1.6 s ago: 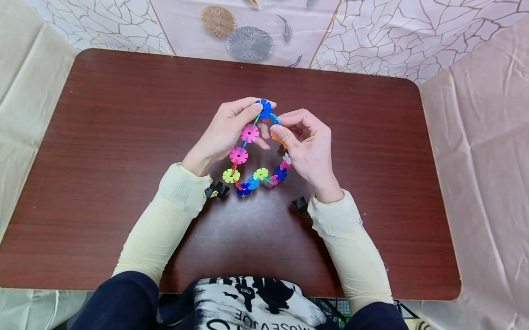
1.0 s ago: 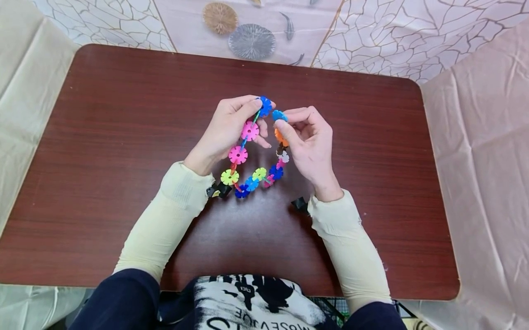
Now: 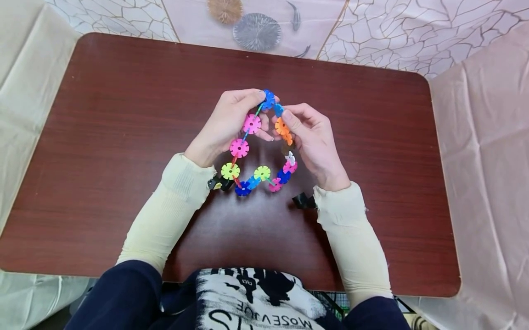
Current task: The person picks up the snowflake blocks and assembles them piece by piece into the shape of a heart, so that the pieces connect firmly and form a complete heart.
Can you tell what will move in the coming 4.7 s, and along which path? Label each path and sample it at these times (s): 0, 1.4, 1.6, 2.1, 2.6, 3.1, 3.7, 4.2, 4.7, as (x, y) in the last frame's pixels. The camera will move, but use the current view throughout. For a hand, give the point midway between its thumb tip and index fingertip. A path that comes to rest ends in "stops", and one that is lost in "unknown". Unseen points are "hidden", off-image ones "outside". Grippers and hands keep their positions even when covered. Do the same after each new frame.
left hand: (278, 101) (275, 106) (275, 106) (279, 109) (278, 112) (277, 110) (281, 103) (281, 109) (281, 109)

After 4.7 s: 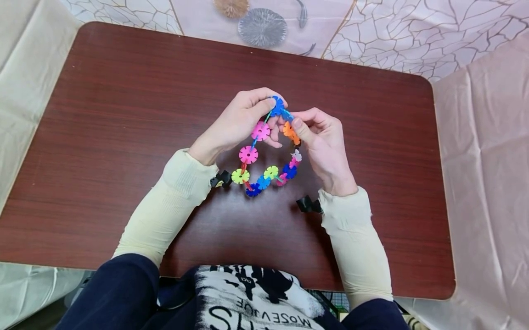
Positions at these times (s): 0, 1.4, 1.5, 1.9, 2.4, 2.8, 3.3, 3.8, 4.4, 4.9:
colorful snowflake block heart: (269, 150) (272, 151) (273, 150) (275, 149) (277, 123) (280, 112) (295, 125) (274, 71) (288, 75) (294, 77)
left hand: (287, 107) (288, 113) (289, 112) (290, 112) (256, 80) (250, 77) (270, 119) (270, 106) (276, 128) (278, 131)
right hand: (295, 119) (290, 119) (291, 119) (290, 118) (321, 97) (316, 106) (330, 97) (322, 97) (284, 121) (285, 123)

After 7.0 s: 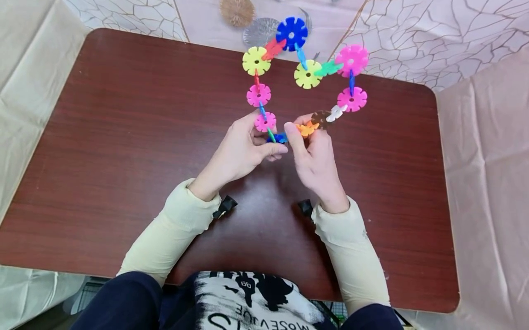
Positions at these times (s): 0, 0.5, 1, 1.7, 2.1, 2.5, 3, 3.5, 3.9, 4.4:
colorful snowflake block heart: (302, 84) (282, 75) (285, 71) (286, 77) (297, 79) (302, 81) (303, 83) (298, 73) (316, 82) (316, 79)

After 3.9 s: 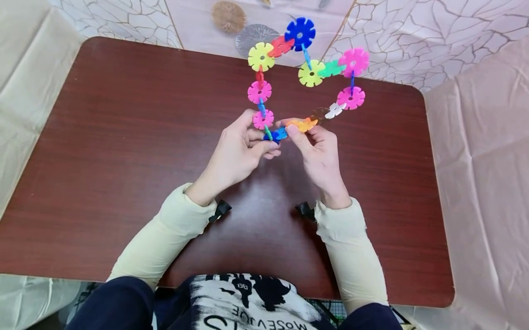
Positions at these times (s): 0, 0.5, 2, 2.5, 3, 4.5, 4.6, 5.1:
colorful snowflake block heart: (304, 83) (305, 81) (301, 75) (285, 80) (293, 83) stops
left hand: (281, 137) (281, 136) (277, 135) (286, 134) (287, 139) (292, 140) stops
right hand: (291, 125) (290, 123) (305, 114) (299, 117) (298, 121) (298, 127) stops

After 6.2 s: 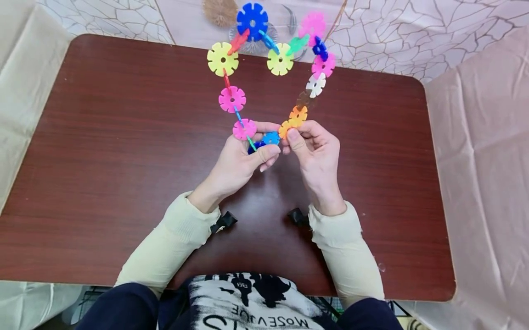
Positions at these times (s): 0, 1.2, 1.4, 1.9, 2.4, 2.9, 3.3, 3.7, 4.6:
colorful snowflake block heart: (273, 78) (266, 73) (270, 75) (270, 74) (273, 77) (281, 78) (273, 73) (264, 79) (264, 70)
left hand: (286, 141) (277, 138) (275, 137) (277, 140) (281, 146) (274, 127) (271, 124) (282, 136) (291, 129)
right hand: (291, 132) (288, 137) (287, 135) (287, 137) (284, 144) (296, 129) (292, 131) (292, 130) (294, 127)

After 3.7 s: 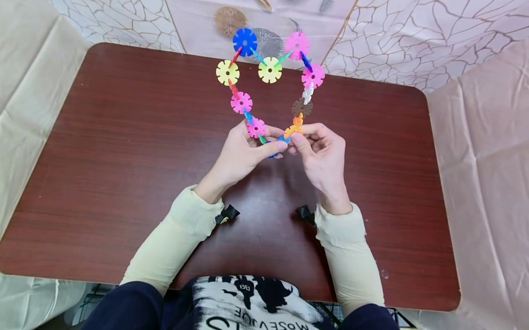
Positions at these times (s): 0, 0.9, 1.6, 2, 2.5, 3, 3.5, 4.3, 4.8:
colorful snowflake block heart: (270, 87) (271, 79) (265, 81) (268, 83) (266, 84) (280, 77) (266, 71) (275, 69) (277, 69)
left hand: (287, 140) (295, 134) (283, 126) (293, 136) (293, 136) (285, 140) (284, 132) stops
right hand: (296, 135) (298, 132) (297, 129) (299, 130) (298, 130) (311, 120) (296, 125) stops

